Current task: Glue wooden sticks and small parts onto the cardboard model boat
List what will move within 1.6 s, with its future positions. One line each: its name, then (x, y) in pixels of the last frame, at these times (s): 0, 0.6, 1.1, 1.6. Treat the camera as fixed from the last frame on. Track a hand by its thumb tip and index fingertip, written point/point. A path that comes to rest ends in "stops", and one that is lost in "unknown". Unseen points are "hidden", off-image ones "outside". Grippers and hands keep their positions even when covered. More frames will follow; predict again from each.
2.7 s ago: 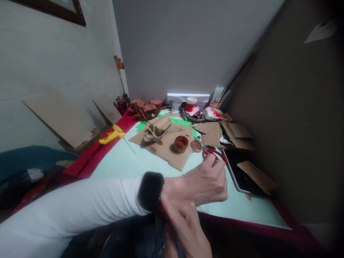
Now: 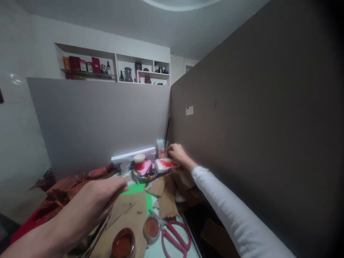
left hand: (128, 191)/(126, 198) (131, 161)/(132, 167) (134, 160)/(132, 166) (135, 167)/(133, 173)

